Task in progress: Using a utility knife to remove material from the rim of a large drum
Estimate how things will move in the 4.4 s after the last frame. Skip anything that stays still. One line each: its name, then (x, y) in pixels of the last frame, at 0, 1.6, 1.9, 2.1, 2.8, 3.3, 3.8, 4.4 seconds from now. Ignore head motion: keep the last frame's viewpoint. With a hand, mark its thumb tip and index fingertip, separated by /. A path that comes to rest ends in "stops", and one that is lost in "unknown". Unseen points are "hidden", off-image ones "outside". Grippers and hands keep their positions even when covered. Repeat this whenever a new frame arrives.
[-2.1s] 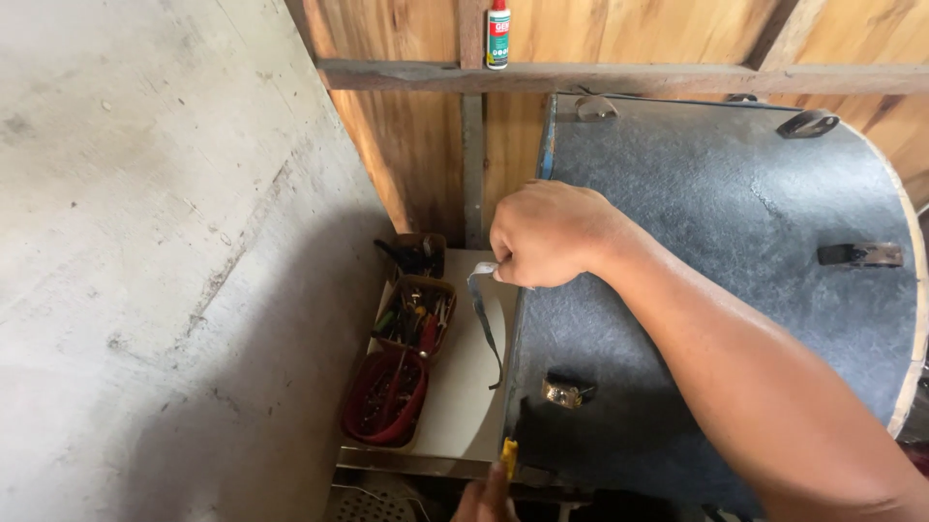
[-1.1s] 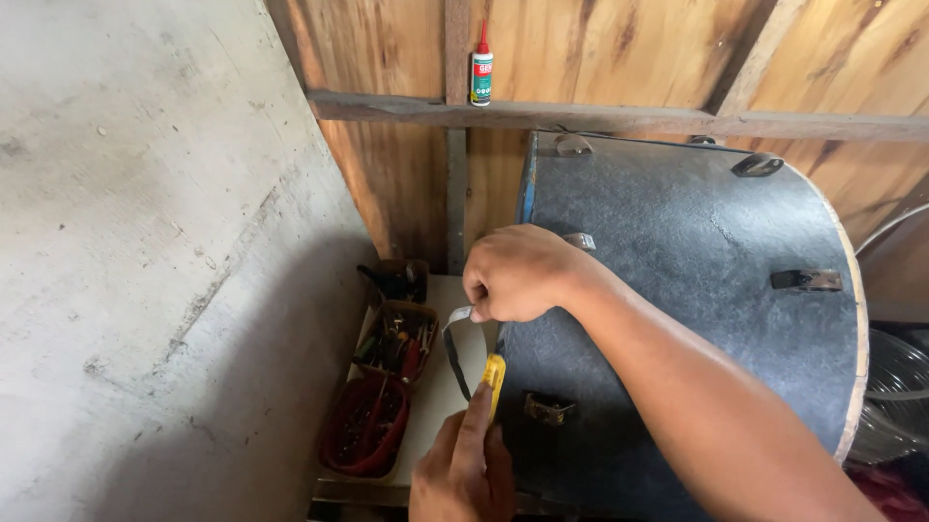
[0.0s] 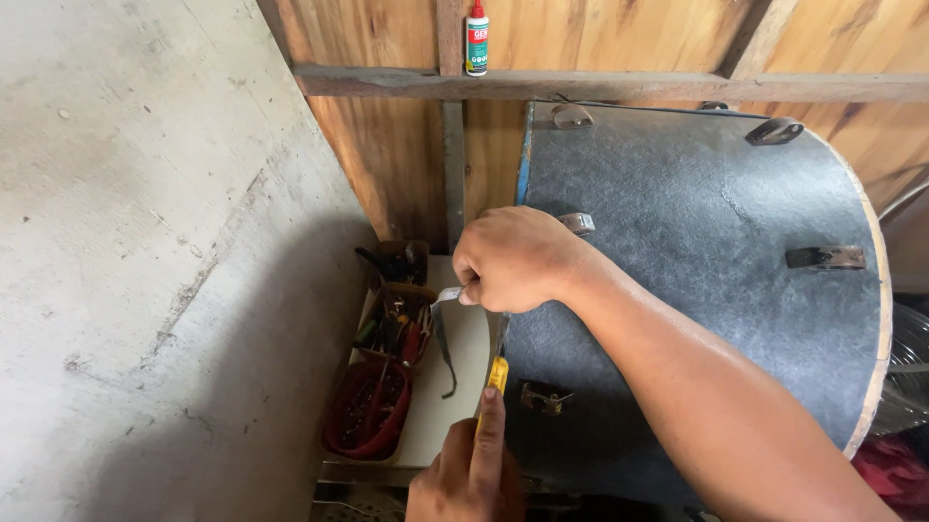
yellow utility knife: (496, 380) (486, 465) (476, 490) (451, 482) (494, 349) (499, 357) (495, 387) (491, 434)
left hand: (492, 436)/(489, 389) (484, 492)/(478, 476) (465, 480)/(472, 472) (461, 488)/(444, 453) (494, 402)/(479, 351) (495, 415)/(485, 368) (492, 442)/(482, 399) (483, 473)/(477, 444)

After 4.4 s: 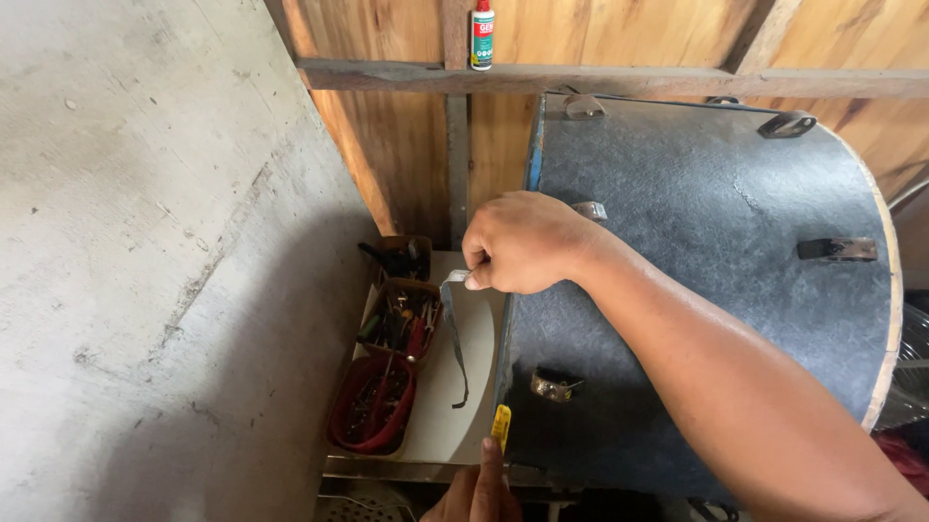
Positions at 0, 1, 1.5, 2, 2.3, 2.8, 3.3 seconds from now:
yellow utility knife: (501, 426) (477, 482) (510, 407) (505, 411) (492, 369) (497, 354) (500, 351)
thin strip of drum covering: (449, 283) (446, 282) (457, 322) (432, 300) stops
left hand: (493, 465)/(487, 436) (478, 490)/(469, 461) (495, 435)/(490, 398) (489, 441)/(486, 405) (485, 409)/(472, 371) (491, 401)/(476, 355) (496, 400)/(484, 357)
right hand: (472, 281)/(490, 281) (469, 279)/(486, 280) (482, 314)/(495, 306) (465, 301)/(472, 295) (455, 304)/(462, 301) stops

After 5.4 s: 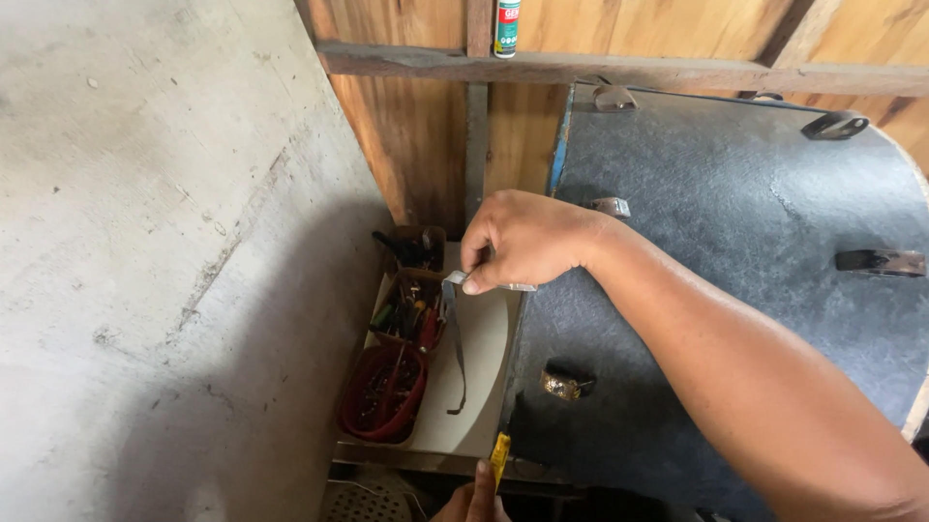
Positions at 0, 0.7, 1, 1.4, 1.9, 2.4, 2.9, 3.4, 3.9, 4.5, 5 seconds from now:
yellow utility knife: (499, 455) (461, 331) (449, 286) (424, 313) (360, 361) (376, 414) (402, 413) (440, 415) (446, 379) (416, 318) (372, 278)
large dark grey drum shell: (729, 296) (729, 296) (729, 296) (729, 296) (729, 296) (729, 296) (729, 296) (706, 300) (691, 304) (740, 297) (740, 297)
thin strip of drum covering: (450, 286) (439, 256) (493, 293) (494, 322) (450, 367) (459, 406) (471, 398) (469, 420) (480, 385) (502, 283) (447, 225)
left hand: (490, 491)/(479, 459) (505, 338)/(496, 319) (512, 290)/(499, 294) (485, 318)/(474, 319) (421, 366)/(406, 370) (426, 417)/(405, 427) (442, 422)/(443, 431) (495, 402)/(489, 389) (489, 391)/(481, 387) (469, 324)/(466, 323) (406, 306)/(398, 294)
right hand: (469, 288)/(478, 285) (450, 267)/(452, 260) (453, 221)/(447, 236) (471, 199)/(449, 186) (467, 228)/(448, 205) (463, 244)/(472, 244) (506, 290)/(506, 284) unknown

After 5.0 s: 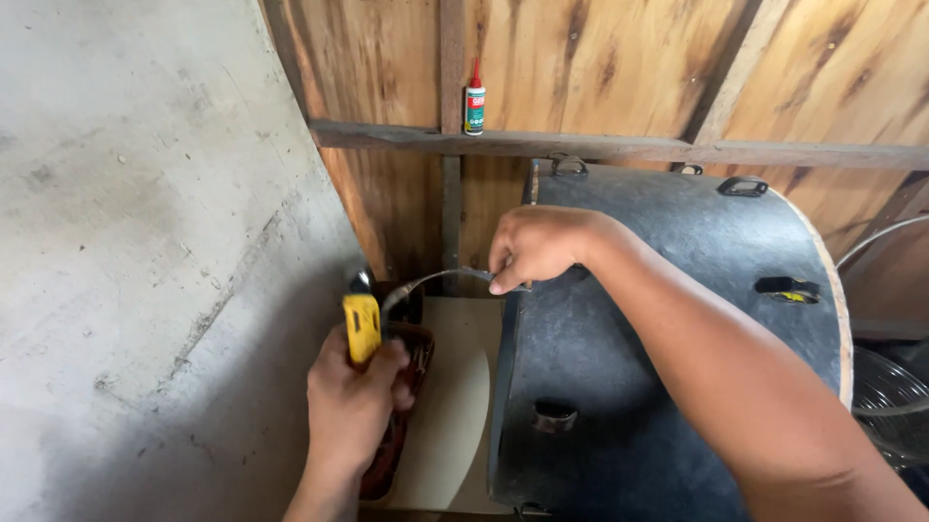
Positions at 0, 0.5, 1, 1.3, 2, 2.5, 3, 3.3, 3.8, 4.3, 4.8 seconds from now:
yellow utility knife: (361, 325) (488, 398) (513, 341) (515, 338) (515, 360) (511, 397) (506, 442) (483, 428) (513, 341) (516, 349) (511, 390)
thin strip of drum covering: (428, 277) (495, 300) (482, 320) (484, 321) (490, 324) (491, 329) (488, 333) (488, 335) (488, 320) (490, 325) (489, 330)
left hand: (392, 349)/(385, 339) (488, 443)/(471, 389) (514, 397)/(500, 341) (515, 394)/(500, 337) (513, 434)/(501, 365) (502, 452)/(499, 407) (499, 481)/(494, 449) (481, 466)/(481, 417) (516, 393)/(497, 341) (512, 414)/(501, 351) (504, 440)/(496, 395)
right hand: (495, 289)/(509, 290) (494, 283)/(494, 289) stops

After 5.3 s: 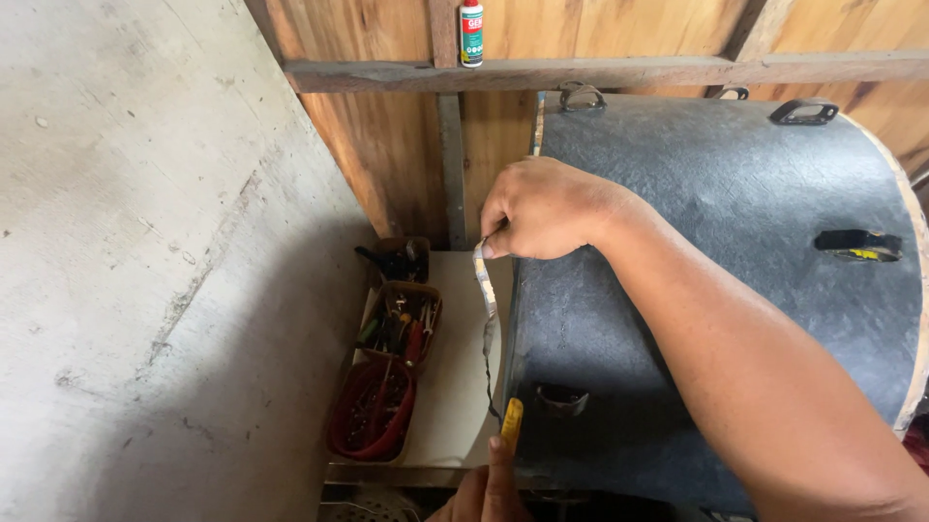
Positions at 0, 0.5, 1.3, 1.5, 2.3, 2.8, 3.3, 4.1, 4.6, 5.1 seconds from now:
yellow utility knife: (511, 422) (498, 445) (520, 313) (523, 324) (515, 419) (504, 445) (482, 433) (511, 333) (520, 315) (519, 351)
thin strip of drum covering: (489, 300) (489, 306) (489, 292) (489, 294) (488, 303) (486, 301) (488, 309) (471, 304) (475, 303) (467, 305)
left hand: (499, 459)/(494, 434) (496, 492)/(481, 452) (525, 380)/(498, 317) (522, 400)/(503, 333) (503, 463)/(496, 432) (506, 483)/(488, 441) (473, 464)/(473, 420) (506, 394)/(495, 338) (524, 391)/(505, 322) (521, 421)/(502, 361)
right hand: (487, 252)/(496, 251) (486, 252)/(491, 252) (489, 255)/(495, 253) (488, 255)/(492, 253) (487, 254)/(492, 252) (484, 249)/(483, 248) (485, 261)/(491, 256) (471, 257)/(478, 261) (473, 255)/(480, 258) (466, 251)/(476, 258)

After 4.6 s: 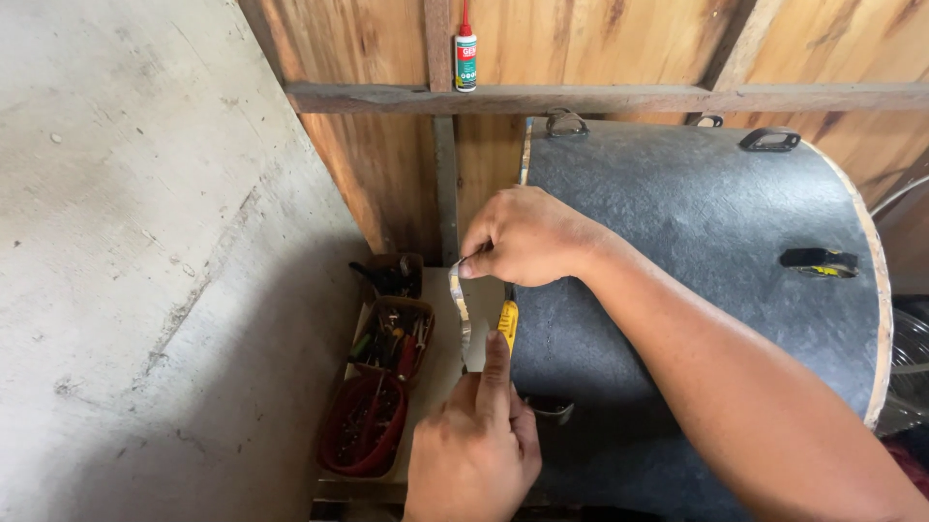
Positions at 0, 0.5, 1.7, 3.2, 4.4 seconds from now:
yellow utility knife: (507, 326) (505, 360) (490, 449) (497, 378) (496, 441)
thin strip of drum covering: (464, 315) (457, 317) (453, 332) (429, 320) (424, 321)
left hand: (511, 400)/(493, 332) (507, 428)/(489, 370) (476, 479)/(477, 459) (494, 434)/(473, 381) (503, 491)/(494, 453)
right hand: (463, 269)/(469, 272) (456, 265)/(466, 272) (451, 277)/(459, 281) (426, 271)/(435, 276) (415, 267)/(420, 269)

